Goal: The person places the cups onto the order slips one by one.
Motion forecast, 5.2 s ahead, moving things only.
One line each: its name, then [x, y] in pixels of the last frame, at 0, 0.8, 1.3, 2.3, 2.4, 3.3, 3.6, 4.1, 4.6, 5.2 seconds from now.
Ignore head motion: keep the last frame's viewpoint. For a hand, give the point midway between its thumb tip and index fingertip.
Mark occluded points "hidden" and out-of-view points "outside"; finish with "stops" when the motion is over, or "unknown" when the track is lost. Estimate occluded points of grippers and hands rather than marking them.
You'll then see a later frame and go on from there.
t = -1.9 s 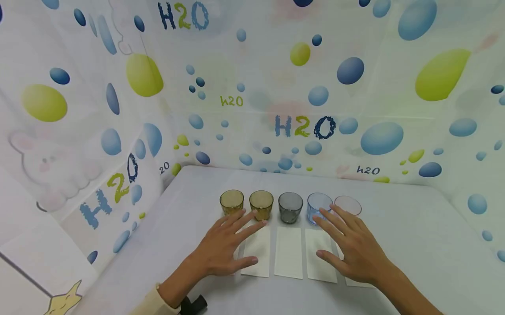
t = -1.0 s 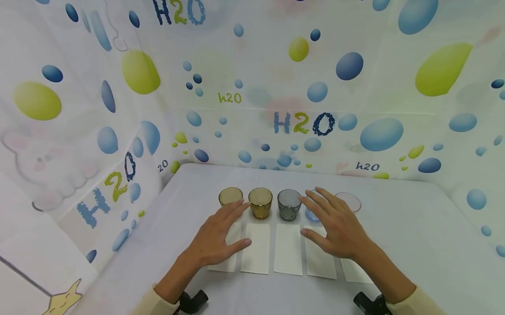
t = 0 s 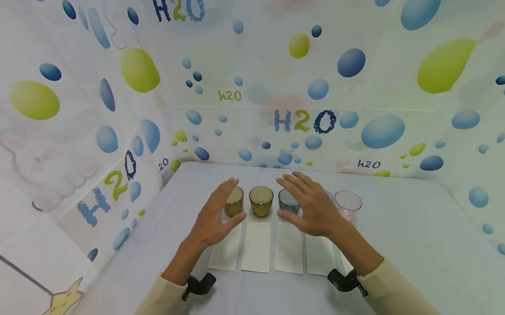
left hand: [235, 198] [227, 186] [221, 181] [213, 181] stops
right hand: [272, 197] [256, 192] [246, 191] [227, 198] [226, 197] [223, 192] [224, 195] [223, 197] [223, 195] [217, 197]

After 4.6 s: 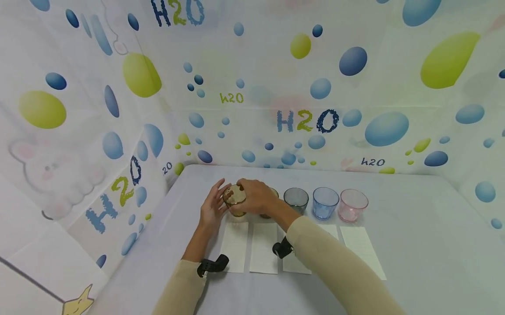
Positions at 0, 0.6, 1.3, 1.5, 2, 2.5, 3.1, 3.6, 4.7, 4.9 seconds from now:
amber glass cup: [234, 200] [232, 200] [233, 211] [233, 215] [232, 222] [234, 228] [233, 230] stops
left hand: [214, 184] [215, 185] [212, 192] [213, 193] [213, 197] [214, 201] [214, 201] [216, 202] [227, 206] [230, 209]
right hand: [227, 197] [223, 199] [223, 211] [223, 216] [221, 222] [222, 226] [222, 230] [224, 228] [239, 210] [241, 207]

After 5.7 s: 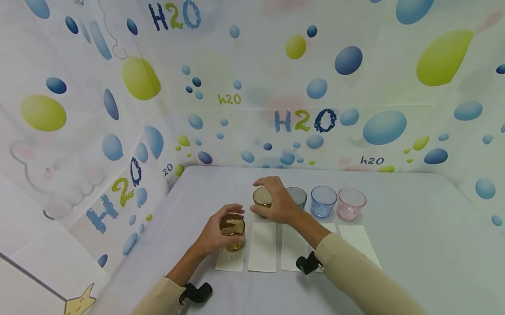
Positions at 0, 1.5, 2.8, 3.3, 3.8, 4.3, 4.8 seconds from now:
amber glass cup: [264, 200] [263, 202] [263, 202] [262, 202] [259, 203] [258, 206] [258, 213]
right hand: [246, 196] [254, 196] [253, 197] [253, 198] [251, 199] [248, 204] [250, 211]

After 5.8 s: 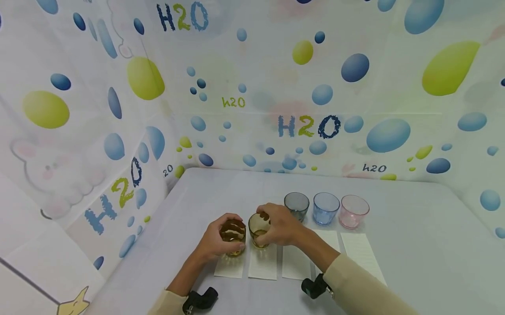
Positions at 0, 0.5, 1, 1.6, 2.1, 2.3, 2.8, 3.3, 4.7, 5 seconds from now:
amber glass cup: [260, 228] [261, 233] [261, 235] stops
right hand: [251, 227] [251, 231] [253, 234] [252, 234] [251, 234] [252, 234] [251, 235] [249, 236] [258, 212] [263, 204]

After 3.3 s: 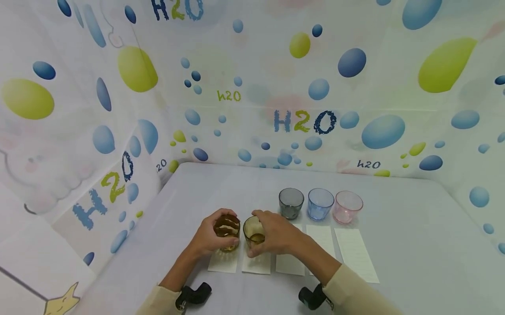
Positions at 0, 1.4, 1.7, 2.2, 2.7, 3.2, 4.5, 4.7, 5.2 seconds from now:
gray glass cup: [290, 203] [290, 203] [290, 203] [290, 203] [290, 203] [290, 203] [290, 203] [290, 203] [281, 206]
right hand: [244, 232] [253, 208] [259, 199] [267, 190] [266, 191] [270, 191] [271, 193] stops

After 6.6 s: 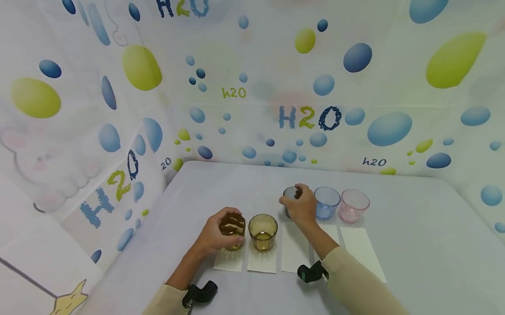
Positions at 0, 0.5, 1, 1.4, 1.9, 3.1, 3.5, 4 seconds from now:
gray glass cup: [294, 200] [295, 198] [297, 198] [297, 196] [298, 199] [299, 216] [297, 224] [296, 230]
right hand: [283, 191] [284, 189] [283, 190] [284, 189] [284, 191] [284, 212] [282, 219] [281, 224]

